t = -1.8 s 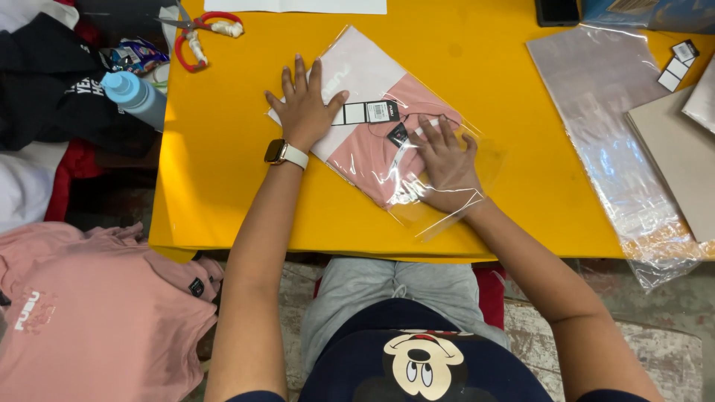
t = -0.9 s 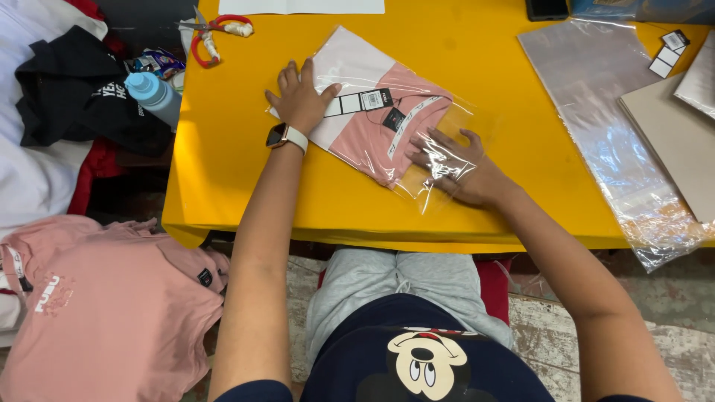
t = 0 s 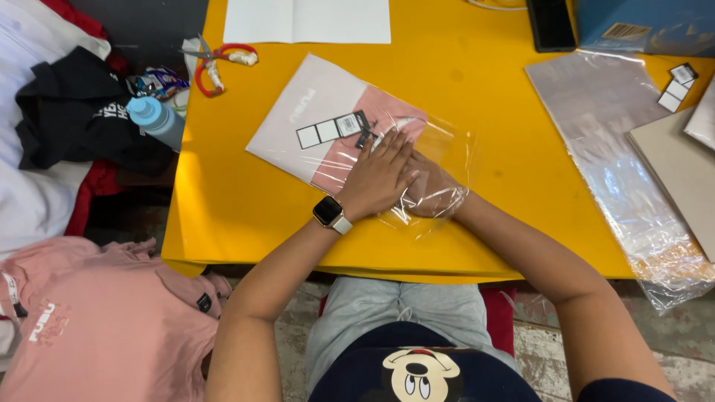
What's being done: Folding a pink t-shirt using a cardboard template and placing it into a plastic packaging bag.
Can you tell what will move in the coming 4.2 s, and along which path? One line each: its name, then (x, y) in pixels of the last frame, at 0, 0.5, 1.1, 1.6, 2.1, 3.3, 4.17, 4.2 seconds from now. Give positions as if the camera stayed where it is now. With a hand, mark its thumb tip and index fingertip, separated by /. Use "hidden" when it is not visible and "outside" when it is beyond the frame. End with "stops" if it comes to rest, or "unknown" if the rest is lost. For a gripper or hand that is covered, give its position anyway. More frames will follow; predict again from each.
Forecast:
folded pink t-shirt with white paper and tags: (338, 128) (339, 132) (343, 132) (345, 134) (345, 132) (363, 131) (354, 148) (354, 148)
clear plastic packaging bag: (360, 143) (360, 138) (362, 142) (366, 145) (366, 142) (385, 146) (364, 168) (364, 170)
left hand: (417, 173)/(411, 142) (394, 174)/(399, 141) (386, 188)/(393, 158) (346, 130)/(333, 104) (347, 131)/(336, 105) (410, 196)/(404, 158) (430, 308)/(439, 305) (430, 299)/(438, 295)
right hand: (391, 197)/(389, 178) (420, 165)/(404, 138) (418, 195)/(401, 175) (408, 168)/(384, 151) (401, 175)/(380, 167) (397, 181)/(396, 165) (378, 231)/(368, 196) (378, 231)/(368, 196)

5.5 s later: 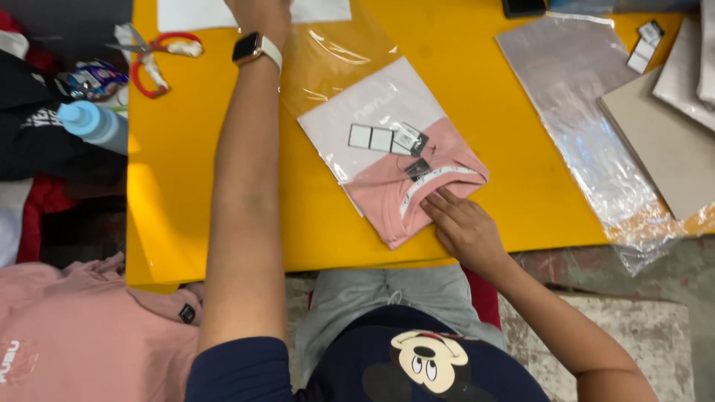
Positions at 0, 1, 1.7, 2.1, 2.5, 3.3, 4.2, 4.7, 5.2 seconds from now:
folded pink t-shirt with white paper and tags: (393, 151) (390, 150) (387, 151) (390, 152) (384, 148) (390, 152) (371, 142) (365, 155) (351, 145)
clear plastic packaging bag: (357, 98) (362, 116) (366, 124) (371, 129) (371, 128) (380, 140) (368, 137) (369, 167) (366, 169)
left hand: (301, 17)/(306, 18) (434, 209)/(432, 208) (404, 253)/(400, 218) (394, 253)/(373, 175) (387, 242)/(382, 220) (436, 238)/(430, 242) (431, 236)/(428, 235) (449, 271)/(444, 271) (460, 281)/(454, 284)
right hand: (436, 219)/(423, 205) (414, 221)/(417, 203) (456, 205)/(446, 191) (466, 208)/(442, 128) (460, 196)/(460, 178) (420, 225)/(410, 187) (497, 220)/(421, 195) (460, 216)/(419, 199) (457, 215)/(404, 200)

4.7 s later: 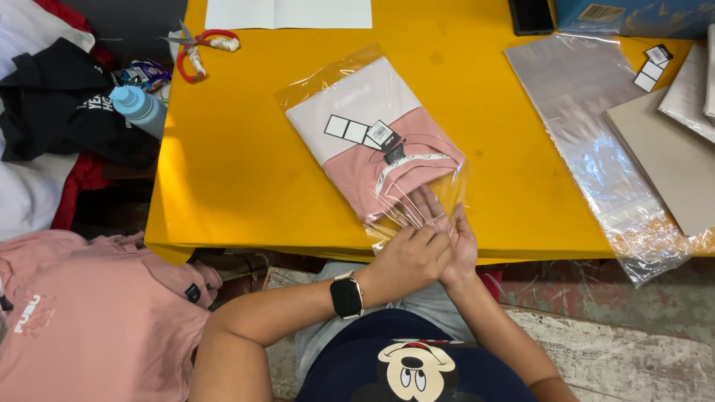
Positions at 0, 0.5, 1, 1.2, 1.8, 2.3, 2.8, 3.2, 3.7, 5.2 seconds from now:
folded pink t-shirt with white paper and tags: (375, 138) (363, 126) (359, 124) (359, 125) (364, 131) (364, 129) (364, 126) (361, 118) (363, 115) (361, 104)
clear plastic packaging bag: (378, 147) (375, 147) (370, 141) (372, 143) (383, 150) (384, 148) (384, 145) (379, 138) (372, 134) (369, 123)
left hand: (446, 249)/(442, 250) (456, 257)/(450, 261) (452, 245)/(451, 247) (450, 243)/(450, 247) (335, 123)/(314, 95) (336, 124)/(315, 96) (336, 124)/(315, 95) (337, 112)/(320, 80) (371, 164)/(368, 155) (373, 170)/(374, 147)
right hand: (462, 203)/(424, 184) (458, 199)/(409, 183) (394, 184)/(383, 150) (382, 170)/(378, 153) (398, 176)/(392, 174) (404, 175)/(384, 154) (402, 164)/(395, 159) (403, 189)/(390, 170) (371, 204)/(366, 175) (378, 187)/(368, 163)

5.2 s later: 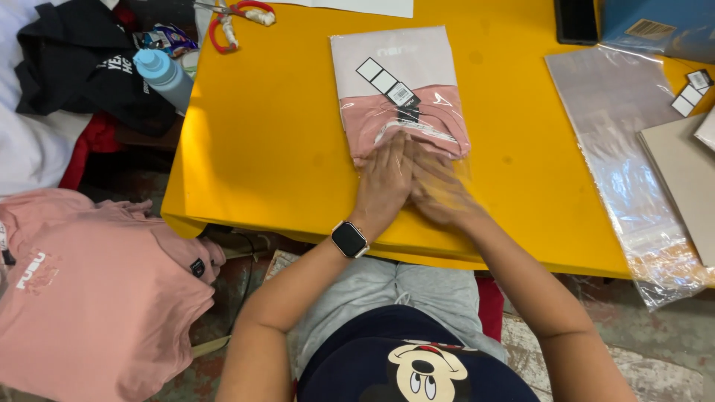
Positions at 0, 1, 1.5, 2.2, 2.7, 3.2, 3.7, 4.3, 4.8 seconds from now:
folded pink t-shirt with white paper and tags: (400, 97) (390, 95) (393, 101) (391, 100) (392, 102) (424, 216) (419, 222) (456, 130) (454, 97)
clear plastic packaging bag: (403, 117) (395, 114) (398, 115) (399, 130) (402, 134) (446, 199) (439, 201) (465, 117) (455, 107)
left hand: (404, 166)/(408, 143) (417, 161)/(412, 158) (434, 273)/(432, 276) (401, 186)/(397, 139) (394, 216)/(390, 168) (379, 206)/(377, 171) (428, 139)/(403, 134) (410, 29)/(397, 21) (387, 143)/(395, 142)
right hand: (407, 184)/(398, 159) (402, 184)/(406, 156) (428, 177)/(421, 158) (449, 152)/(449, 112) (438, 176)/(434, 136) (544, 168)/(541, 166) (507, 222)/(508, 222) (568, 107)/(581, 116) (529, 148)/(518, 142)

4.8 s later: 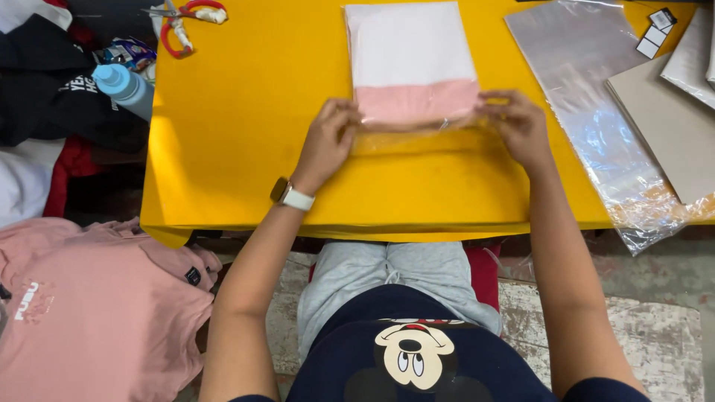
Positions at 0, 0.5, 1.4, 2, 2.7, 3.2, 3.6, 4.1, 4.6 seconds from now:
folded pink t-shirt with white paper and tags: (411, 67) (410, 63) (411, 59) (411, 57) (417, 51) (415, 58) (415, 71) (416, 75) (418, 76)
clear plastic packaging bag: (413, 78) (415, 98) (419, 95) (414, 87) (417, 88) (421, 91) (421, 102) (422, 107) (423, 109)
thin clear adhesive backing strip: hidden hidden hidden hidden hidden (439, 169) (446, 171) (443, 171) (609, 310)
left hand: (351, 124)/(359, 121) (379, 131)/(372, 111) (442, 124)/(454, 115) (422, 110)/(435, 103) (404, 137)/(398, 91) (393, 134)/(395, 94) (388, 134)/(386, 93) (393, 139)/(390, 99) (394, 138)/(392, 97)
right hand: (493, 109)/(482, 105) (475, 123)/(482, 115) (434, 186)/(430, 171) (410, 140)/(416, 121) (455, 140)/(459, 102) (374, 190)/(371, 186) (380, 184)/(375, 184) (373, 185)/(373, 187) (647, 307)/(634, 305)

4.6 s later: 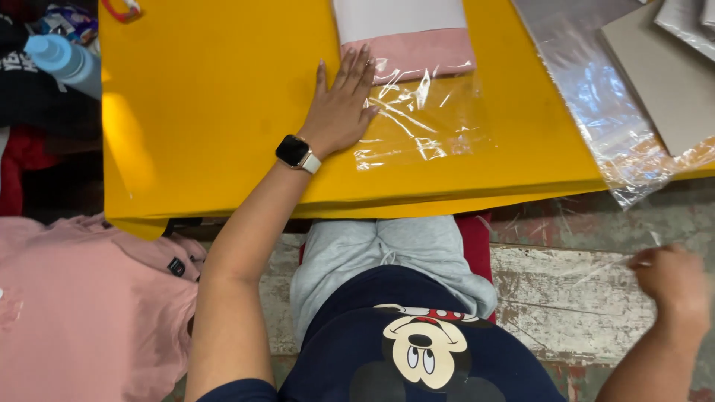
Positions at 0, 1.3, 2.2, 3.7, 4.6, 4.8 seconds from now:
folded pink t-shirt with white paper and tags: (402, 31) (407, 25) (415, 86) (408, 91) stops
clear plastic packaging bag: (410, 69) (410, 65) (415, 86) (408, 91) stops
thin clear adhesive backing strip: (598, 267) (514, 194) (508, 218) (513, 193) hidden hidden
left hand: (380, 105)/(375, 57) (376, 179)/(377, 118) (352, 125)/(353, 133) (409, 127)/(402, 59) (401, 98)/(397, 38) (402, 57)/(386, 9)
right hand: (636, 261)/(623, 260) (470, 139)/(456, 119) (496, 107)/(482, 123) (459, 125)/(463, 108) (424, 57)/(414, 27) (414, 50)/(407, 18)

